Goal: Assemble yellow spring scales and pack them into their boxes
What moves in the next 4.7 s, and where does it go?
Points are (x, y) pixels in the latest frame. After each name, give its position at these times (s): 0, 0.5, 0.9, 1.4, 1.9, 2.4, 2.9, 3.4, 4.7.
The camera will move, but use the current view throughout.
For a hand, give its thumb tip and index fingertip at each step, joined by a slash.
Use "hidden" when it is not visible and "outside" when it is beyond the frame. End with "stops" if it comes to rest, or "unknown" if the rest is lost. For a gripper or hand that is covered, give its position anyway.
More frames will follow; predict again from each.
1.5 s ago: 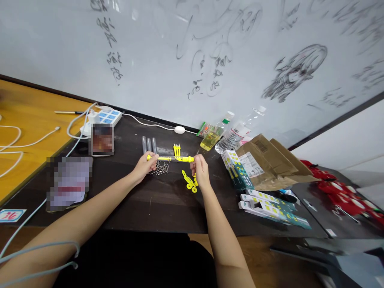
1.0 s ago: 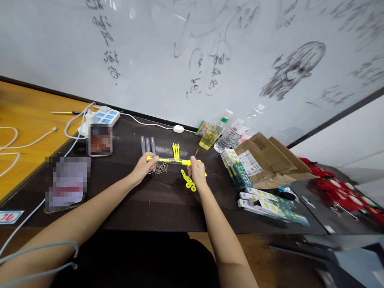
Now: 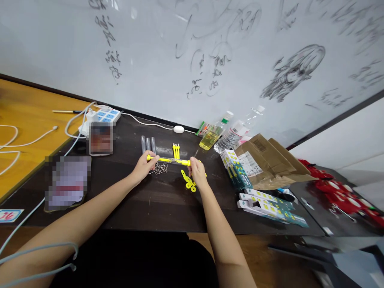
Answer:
yellow spring scale: (169, 161) (169, 159) (168, 159) (169, 160) (168, 160) (172, 162) (171, 163) (158, 181) (145, 165)
left hand: (160, 157)/(155, 158) (160, 156)/(155, 158) (159, 156)/(153, 157) (161, 157)/(155, 158) (160, 157)/(154, 160) (165, 166)/(167, 162) (164, 169)/(165, 164) (169, 177)/(174, 166) (149, 148)/(146, 137)
right hand: (191, 158)/(191, 169) (194, 157)/(192, 164) (190, 159)/(190, 168) (194, 156)/(190, 172) (190, 159)/(189, 158) (192, 158)/(193, 157) (191, 158)/(192, 158) (177, 167)/(176, 166) (170, 171)/(167, 170)

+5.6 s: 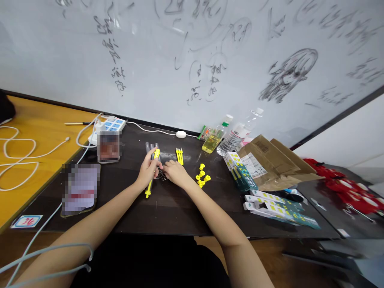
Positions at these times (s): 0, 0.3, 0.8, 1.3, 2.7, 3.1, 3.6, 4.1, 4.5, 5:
yellow spring scale: (152, 174) (153, 174) (155, 177) (156, 179) (161, 178) (158, 183) (159, 184) (154, 182) (154, 181) (158, 181)
metal wire hook: hidden hidden (171, 170) (171, 169) hidden hidden (175, 166) (175, 162) (175, 162) (174, 156)
left hand: (159, 158)/(157, 147) (160, 159)/(159, 149) (168, 170)/(163, 153) (167, 169)/(166, 156) (167, 173)/(170, 164) (167, 167)/(170, 161) (169, 167)/(173, 161) (165, 164)/(172, 165) (166, 164)/(173, 162) (169, 165)/(175, 160)
right hand: (165, 172)/(164, 172) (172, 167)/(172, 169) (175, 165)/(177, 166) (174, 165)/(176, 168) (170, 171)/(169, 173) (172, 167)/(172, 169) (172, 169)/(174, 172) (172, 167)/(173, 170) (172, 168)/(173, 171) (175, 165)/(176, 168)

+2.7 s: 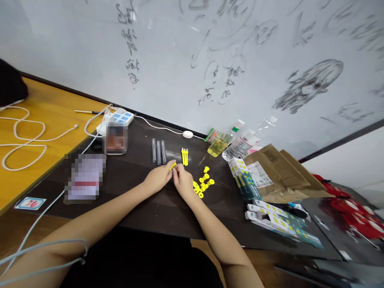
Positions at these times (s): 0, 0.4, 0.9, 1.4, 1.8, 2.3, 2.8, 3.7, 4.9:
yellow spring scale: (164, 176) (161, 181) (162, 181) (158, 178) (158, 178) (163, 179) (162, 179) (193, 169) (200, 170)
metal wire hook: hidden hidden (181, 165) (181, 161) (182, 161) (181, 155) hidden hidden hidden
left hand: (171, 171)/(175, 162) (173, 166)/(176, 160) (175, 166)/(179, 160) (171, 163)/(178, 164) (172, 162)/(180, 162) (175, 164)/(182, 159) (178, 171)/(178, 158) (183, 185)/(183, 178) (184, 189)/(177, 184)
right hand: (175, 170)/(173, 171) (177, 166)/(177, 168) (178, 168)/(179, 171) (177, 166)/(178, 169) (178, 167)/(178, 170) (181, 164)/(182, 167) (178, 166)/(177, 162) (207, 154)/(200, 157) (214, 154)/(208, 157)

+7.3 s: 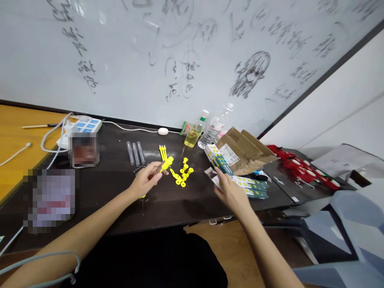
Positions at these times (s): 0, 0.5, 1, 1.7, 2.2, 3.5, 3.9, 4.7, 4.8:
yellow spring scale: (156, 175) (145, 166) (150, 166) (143, 160) (151, 169) (159, 168) hidden hidden hidden
long teal and white box: (231, 190) (169, 188) (176, 184) (180, 175) (194, 172) (194, 181) (178, 184) (152, 166) (152, 166)
left hand: (161, 174)/(164, 165) (149, 167)/(150, 156) (153, 170)/(154, 159) (146, 161)/(148, 151) (155, 173)/(161, 163) (151, 165)/(146, 153) (159, 182)/(160, 155) (151, 167)/(149, 150) (152, 161)/(152, 150)
right hand: (217, 186)/(215, 170) (156, 176)/(155, 157) (161, 166)/(165, 154) (161, 172)/(158, 161) (176, 173)/(169, 160) (176, 178)/(176, 169) (156, 179)/(156, 172) (154, 166)/(161, 155) (154, 166)/(161, 154)

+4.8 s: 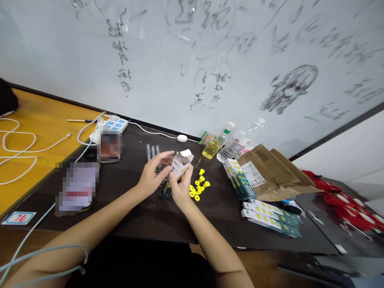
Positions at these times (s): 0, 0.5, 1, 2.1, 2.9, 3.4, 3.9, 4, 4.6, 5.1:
long teal and white box: (175, 174) (175, 174) (175, 173) (171, 174) (180, 175) (179, 178) (179, 175) (178, 175) (157, 159) (160, 165)
left hand: (171, 167)/(173, 155) (169, 157)/(170, 157) (171, 159)/(173, 155) (178, 160)/(170, 163) (192, 162)/(200, 150) (190, 166)/(202, 159) (189, 173)/(198, 161) (189, 173)/(199, 163) (151, 131)/(149, 128) (164, 152)/(151, 140)
right hand: (172, 172)/(180, 161) (168, 173)/(177, 159) (166, 172)/(176, 158) (160, 178)/(174, 158) (168, 176)/(187, 156) (167, 176)/(180, 158) (166, 178)/(180, 159) (166, 178)/(178, 160) (156, 185)/(161, 168) (165, 173)/(163, 173)

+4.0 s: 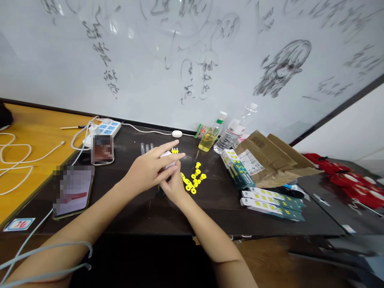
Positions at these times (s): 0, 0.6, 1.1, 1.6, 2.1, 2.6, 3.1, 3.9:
long teal and white box: (166, 170) (147, 157) (153, 163) (160, 157) (142, 154) (143, 157) (145, 159) (141, 157)
left hand: (174, 167)/(184, 157) (136, 130)/(135, 127) (154, 150)/(142, 139) (164, 161)/(161, 157) (152, 152)/(145, 154) (152, 153)/(145, 155) (154, 154)/(149, 158) unknown
right hand: (156, 175)/(167, 156) (149, 183)/(154, 166) (156, 170)/(156, 171) (170, 162)/(162, 171) (162, 168)/(167, 170) (159, 174)/(164, 168) (161, 173)/(164, 173) (158, 175)/(164, 171)

